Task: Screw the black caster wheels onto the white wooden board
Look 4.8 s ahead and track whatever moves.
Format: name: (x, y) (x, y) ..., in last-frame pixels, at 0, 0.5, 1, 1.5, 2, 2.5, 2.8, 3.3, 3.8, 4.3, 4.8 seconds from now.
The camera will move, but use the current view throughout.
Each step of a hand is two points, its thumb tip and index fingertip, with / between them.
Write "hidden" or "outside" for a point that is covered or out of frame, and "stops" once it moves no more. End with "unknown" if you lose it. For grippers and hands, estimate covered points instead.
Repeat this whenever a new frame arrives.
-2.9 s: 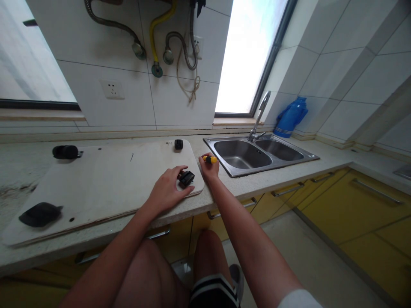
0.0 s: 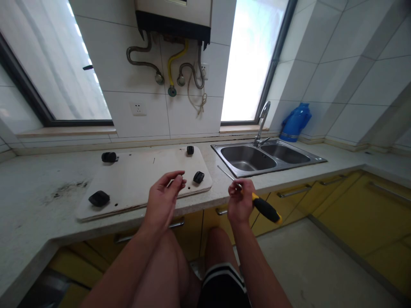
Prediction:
yellow and black screwdriver: (255, 198) (263, 231) (260, 233) (261, 239) (258, 244) (258, 200) (233, 168) (219, 163) stops
small dark screw: hidden (210, 199) (210, 205) (213, 209) (212, 207) (217, 182) (209, 179) (204, 178) stops
left hand: (185, 175)/(182, 173) (209, 200)/(205, 195) (212, 205)/(209, 202) (215, 209)/(213, 206) (212, 206)/(211, 194) (203, 180)/(201, 171) (200, 179)/(199, 171) stops
right hand: (246, 178)/(236, 183) (257, 214)/(242, 221) (256, 220)/(241, 227) (255, 227)/(243, 234) (247, 238)/(239, 239) (240, 180)/(234, 191) (218, 158)/(217, 176) (206, 157)/(209, 173) (205, 157)/(208, 173) stops

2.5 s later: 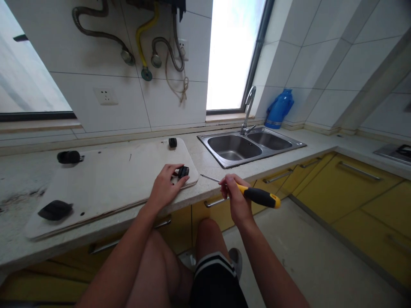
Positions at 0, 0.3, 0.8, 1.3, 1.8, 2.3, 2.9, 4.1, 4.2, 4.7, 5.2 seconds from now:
yellow and black screwdriver: (245, 192) (218, 159) (204, 154) (203, 154) (202, 156) (201, 153) (200, 153) (196, 154) (197, 153) (195, 153) (197, 156)
small dark screw: (202, 175) (192, 173) (187, 172) (186, 174) (187, 174) (186, 174) (186, 174) hidden hidden hidden hidden
left hand: (188, 174)/(185, 165) (184, 173)/(184, 164) (183, 174)/(184, 164) (183, 173)/(184, 164) (182, 173)/(182, 164) (182, 173)/(182, 164) (181, 173)/(181, 164) (178, 174)/(180, 164) stops
right hand: (226, 172)/(220, 184) (201, 150)/(202, 169) (188, 149)/(193, 167) (187, 149)/(193, 167) (187, 151)/(193, 167) (185, 150)/(191, 166) (184, 149)/(191, 166) (181, 151)/(190, 167) stops

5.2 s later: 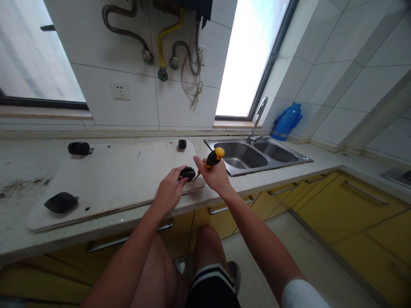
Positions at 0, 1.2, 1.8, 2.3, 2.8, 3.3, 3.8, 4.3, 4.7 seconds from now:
yellow and black screwdriver: (209, 162) (212, 146) (211, 147) (211, 147) (210, 148) (208, 146) (208, 147) (205, 148) (203, 148)
right hand: (194, 156)/(201, 174) (203, 145)/(204, 161) (203, 147)/(203, 161) (204, 147)/(202, 163) (202, 149)/(202, 163) (209, 147)/(201, 164) (213, 146)/(200, 164) (199, 152)/(189, 159) (212, 144)/(196, 158)

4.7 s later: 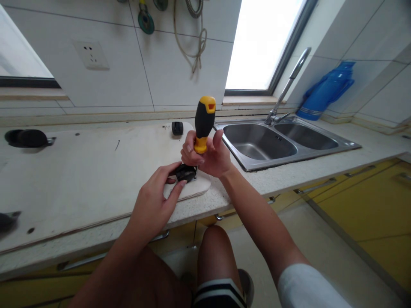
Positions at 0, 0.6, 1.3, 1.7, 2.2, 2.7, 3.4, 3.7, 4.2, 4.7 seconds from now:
yellow and black screwdriver: (202, 135) (202, 136) (209, 140) (212, 138) (211, 135) (207, 140) (208, 135) (203, 133) stops
right hand: (218, 128)/(191, 152) (200, 148)/(180, 133) (216, 141)/(199, 137) (211, 154)/(199, 139) (225, 133)/(204, 152) (207, 152)/(197, 153) (212, 139)/(201, 157) (196, 140)/(191, 153) (205, 133)/(195, 154) (198, 139)/(196, 156)

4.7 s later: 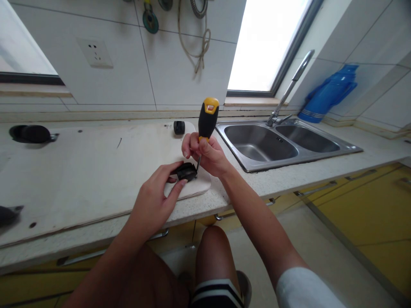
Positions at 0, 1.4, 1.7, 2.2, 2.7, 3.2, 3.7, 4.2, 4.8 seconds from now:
yellow and black screwdriver: (205, 133) (203, 135) (206, 140) (208, 146) (208, 156) (212, 151) (213, 149) (214, 151) (207, 150)
left hand: (184, 179)/(184, 163) (184, 178)/(184, 163) (183, 178)/(185, 164) (183, 176)/(186, 164) (186, 178)/(185, 170) (186, 179)/(185, 171) (187, 180)/(185, 172) (183, 176)/(186, 164) (181, 174)/(187, 161)
right hand: (200, 138)/(198, 155) (194, 144)/(190, 156) (183, 139)/(187, 124) (188, 138)/(201, 124) (203, 164)/(204, 135) (200, 146)/(217, 128) (207, 148)/(221, 131) (204, 161)/(217, 136) (200, 161)/(220, 146)

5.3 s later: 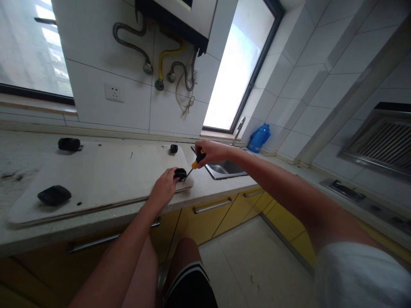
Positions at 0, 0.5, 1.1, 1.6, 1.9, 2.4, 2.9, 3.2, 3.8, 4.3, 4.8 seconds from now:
right hand: (198, 168)/(196, 155) (188, 160)/(202, 157) (195, 167)/(200, 159) (196, 167)/(198, 162) (191, 166)/(193, 158) (182, 156)/(191, 154) (182, 147)/(191, 148) (184, 144)/(192, 141) (184, 148)/(191, 146) (180, 149)/(197, 152) (190, 154)/(197, 155)

